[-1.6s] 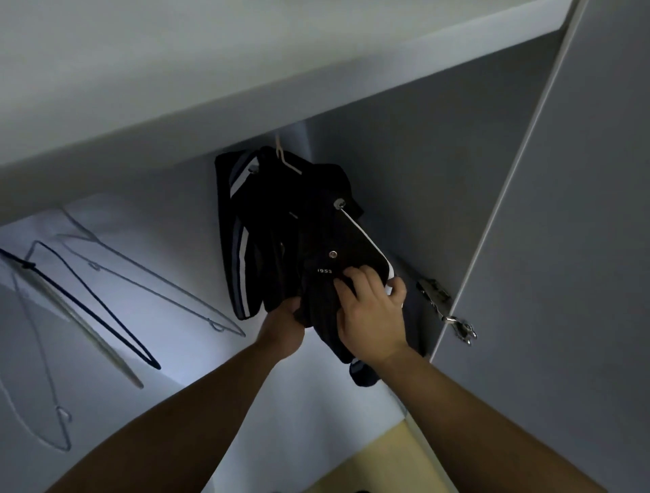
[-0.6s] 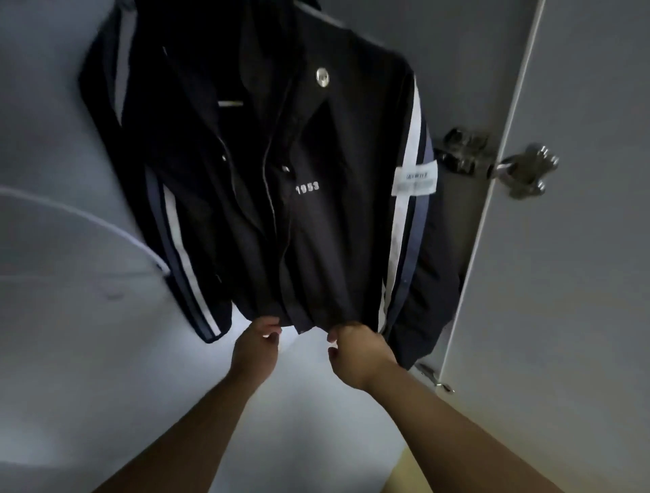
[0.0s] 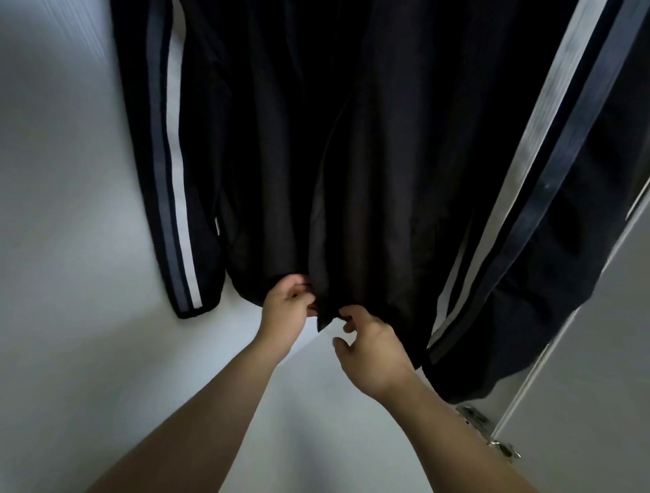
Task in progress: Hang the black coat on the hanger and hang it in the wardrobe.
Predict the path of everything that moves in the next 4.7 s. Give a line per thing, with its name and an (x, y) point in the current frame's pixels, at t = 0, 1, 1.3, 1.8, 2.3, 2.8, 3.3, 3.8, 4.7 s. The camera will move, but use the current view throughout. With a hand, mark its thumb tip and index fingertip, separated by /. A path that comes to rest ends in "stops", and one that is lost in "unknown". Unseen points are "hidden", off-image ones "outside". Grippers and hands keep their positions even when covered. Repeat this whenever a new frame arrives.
black coat with striped sleeves: (340, 142) (344, 129) (341, 139) (325, 146) (332, 151) (328, 151) (327, 149) (331, 150) (331, 182)
left hand: (310, 295)/(321, 282) (367, 332)/(359, 305) (339, 331)/(358, 326) (355, 303)/(346, 340) (370, 304)/(363, 316) (361, 311)/(358, 315) (292, 287)/(312, 320) (313, 333)/(311, 331) (314, 371)/(317, 364)
right hand: (337, 335)/(342, 305) (357, 356)/(361, 366) (358, 374)/(360, 395) (362, 370)/(348, 405) (339, 412)/(331, 412) (330, 414)/(327, 415) (336, 402)/(336, 402) (354, 391)/(349, 391) (336, 390)/(330, 388)

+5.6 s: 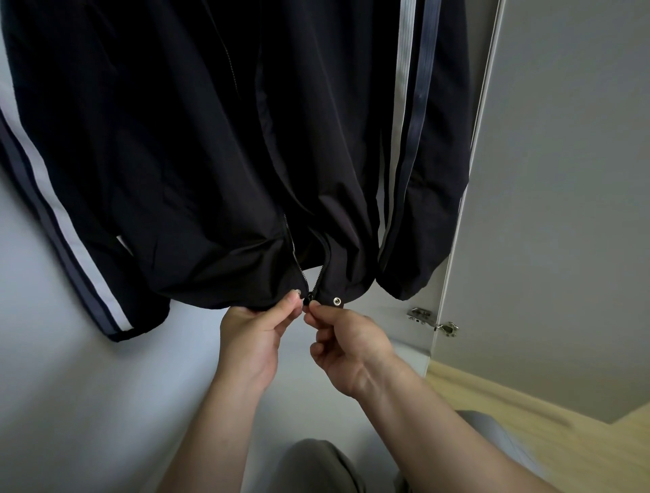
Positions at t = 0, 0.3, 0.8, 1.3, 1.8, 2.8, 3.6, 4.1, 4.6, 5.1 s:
black coat with striped sleeves: (259, 127) (258, 128) (260, 133) (255, 135) (251, 136) (250, 142) (245, 119) (243, 108) (237, 104) (234, 87)
left hand: (295, 297)/(292, 291) (297, 299)/(295, 299) (301, 309)/(266, 334) (297, 307)/(281, 331) (288, 311)/(280, 332) (296, 309)/(286, 301) (289, 300)/(278, 305) (288, 267)/(283, 272) (278, 237)/(274, 251) (280, 203)/(271, 228)
right hand: (304, 312)/(304, 312) (306, 315)/(306, 315) (308, 320)/(307, 314) (306, 323)/(305, 318) (302, 324)/(298, 330) (299, 300)/(299, 312) (287, 272)/(287, 288) (286, 255)/(287, 270) (273, 225)/(277, 240) (263, 164)/(266, 181)

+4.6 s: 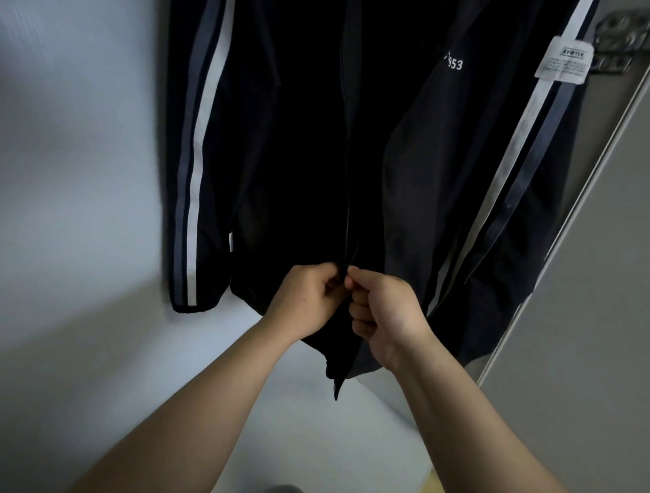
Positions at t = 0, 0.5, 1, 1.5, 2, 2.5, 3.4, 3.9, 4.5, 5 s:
black coat with striped sleeves: (355, 168) (360, 156) (356, 145) (353, 145) (356, 151) (363, 145) (368, 136) (377, 139) (365, 134) (367, 126)
left hand: (349, 283)/(338, 293) (361, 255)/(343, 272) (373, 227)/(354, 248) (395, 186)/(370, 207) (420, 131)/(387, 160) (417, 100)/(381, 130) (407, 52)/(371, 85) (408, 63)/(372, 91) outside outside
right hand: (349, 272)/(352, 287) (363, 221)/(364, 237) (382, 174)/(383, 194) (413, 105)/(411, 120) (446, 42)/(445, 54) outside outside outside outside outside

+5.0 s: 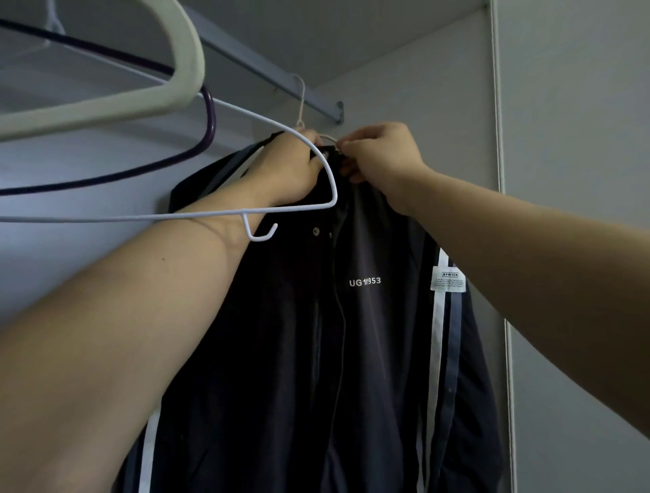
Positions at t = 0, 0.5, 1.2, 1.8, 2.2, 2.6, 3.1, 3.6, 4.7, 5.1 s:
black coat with striped sleeves: (320, 330) (328, 329) (327, 329) (339, 323) (324, 324) (317, 323) (329, 325) (328, 325) (326, 327) (315, 327)
left hand: (320, 155)/(318, 156) (325, 151)/(324, 153) (350, 185)/(332, 148) (343, 175)/(338, 141) (319, 146)/(318, 146) (314, 146)/(318, 147) (312, 141)/(322, 144) (308, 137)/(318, 143) (302, 190)/(300, 183) (296, 233)/(302, 228)
right hand: (345, 150)/(338, 150) (349, 150)/(362, 165) (350, 149)/(353, 152) (359, 132)/(360, 138) (348, 136)/(358, 140) (349, 158)/(339, 161) (333, 149)/(324, 145) (319, 155)/(328, 144) (323, 157)/(334, 159) (328, 219)/(350, 215)

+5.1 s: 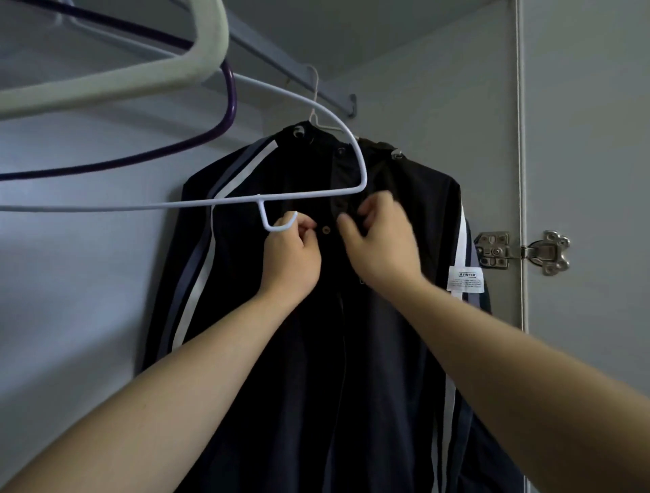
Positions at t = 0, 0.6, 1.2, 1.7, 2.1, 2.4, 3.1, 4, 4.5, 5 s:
black coat with striped sleeves: (325, 325) (324, 324) (323, 327) (328, 321) (327, 323) (323, 323) (323, 329) (321, 318) (321, 339) (321, 353)
left hand: (307, 228)/(313, 224) (310, 214)/(313, 225) (327, 218)/(321, 218) (328, 216)/(325, 221) (344, 212)/(330, 228) (327, 221)/(318, 238) (321, 217)/(323, 236) (321, 392)/(310, 401) outside outside
right hand: (340, 214)/(363, 210) (332, 242)/(342, 231) (334, 244)/(340, 239) (339, 229)/(338, 252) (341, 244)/(325, 234) (333, 259)/(318, 237) (333, 259)/(327, 228) (358, 426)/(353, 412) outside outside

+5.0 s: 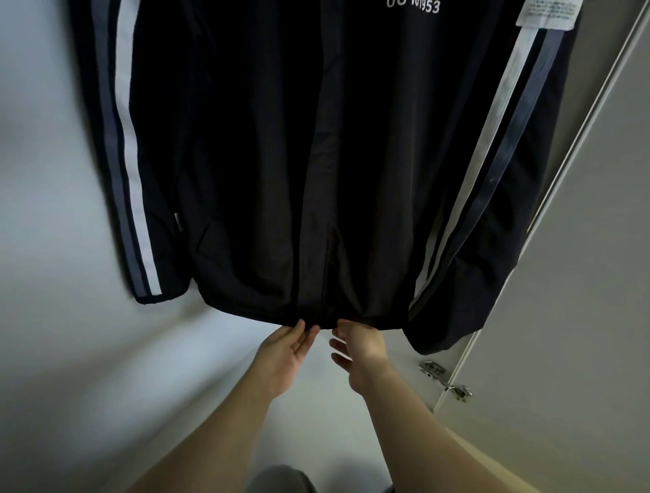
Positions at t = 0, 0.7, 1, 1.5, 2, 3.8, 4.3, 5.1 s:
black coat with striped sleeves: (320, 137) (323, 140) (323, 140) (324, 91) (333, 92) (347, 51) (320, 47) (346, 61)
left hand: (299, 324)/(309, 322) (299, 322)/(303, 328) (301, 323)/(302, 331) (315, 198)/(316, 223) outside outside unknown
right hand: (341, 329)/(335, 325) (336, 327)/(333, 325) (334, 328)/(331, 325) (382, 178)/(389, 160) outside outside outside outside

